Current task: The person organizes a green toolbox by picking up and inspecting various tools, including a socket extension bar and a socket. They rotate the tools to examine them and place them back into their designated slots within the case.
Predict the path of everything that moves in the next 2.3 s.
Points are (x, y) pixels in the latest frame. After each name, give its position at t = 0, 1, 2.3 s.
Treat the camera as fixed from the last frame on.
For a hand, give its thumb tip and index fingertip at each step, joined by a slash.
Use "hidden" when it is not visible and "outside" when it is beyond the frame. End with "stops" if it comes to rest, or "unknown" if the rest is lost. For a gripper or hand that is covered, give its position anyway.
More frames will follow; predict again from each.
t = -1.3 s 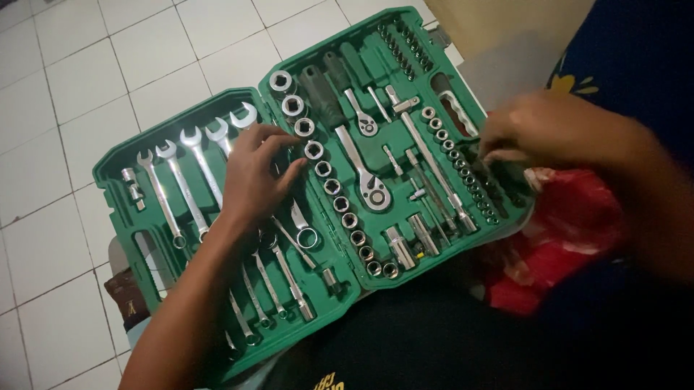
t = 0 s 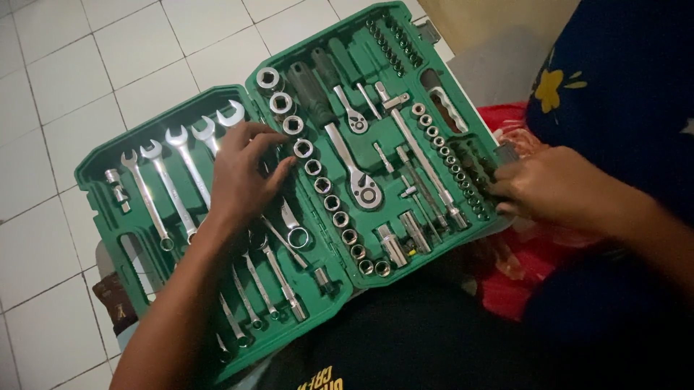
right hand: (505, 213)/(496, 194) (504, 168)/(494, 169) (503, 181)/(485, 175)

